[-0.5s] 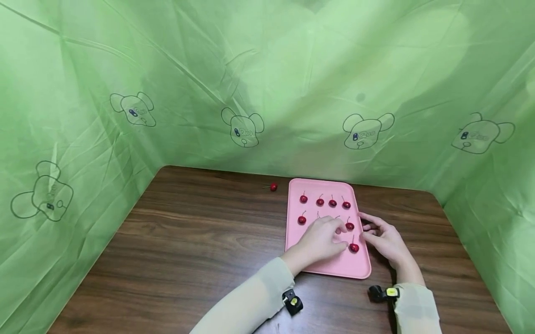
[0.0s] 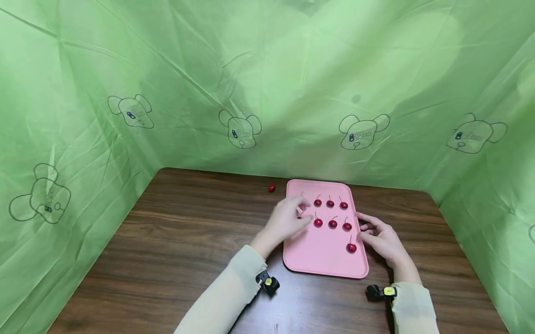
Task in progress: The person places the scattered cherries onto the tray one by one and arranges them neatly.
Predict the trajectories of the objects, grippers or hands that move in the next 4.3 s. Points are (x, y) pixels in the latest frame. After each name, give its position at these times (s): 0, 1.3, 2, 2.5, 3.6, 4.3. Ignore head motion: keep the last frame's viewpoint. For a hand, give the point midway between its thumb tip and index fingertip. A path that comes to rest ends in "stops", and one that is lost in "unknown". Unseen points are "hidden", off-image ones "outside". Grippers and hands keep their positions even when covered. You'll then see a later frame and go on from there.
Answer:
red cherry: (272, 188) (271, 189) (272, 189) (273, 190) (272, 190) (301, 198)
left hand: (310, 213) (270, 189) (271, 189) (272, 191) (272, 192) (300, 200)

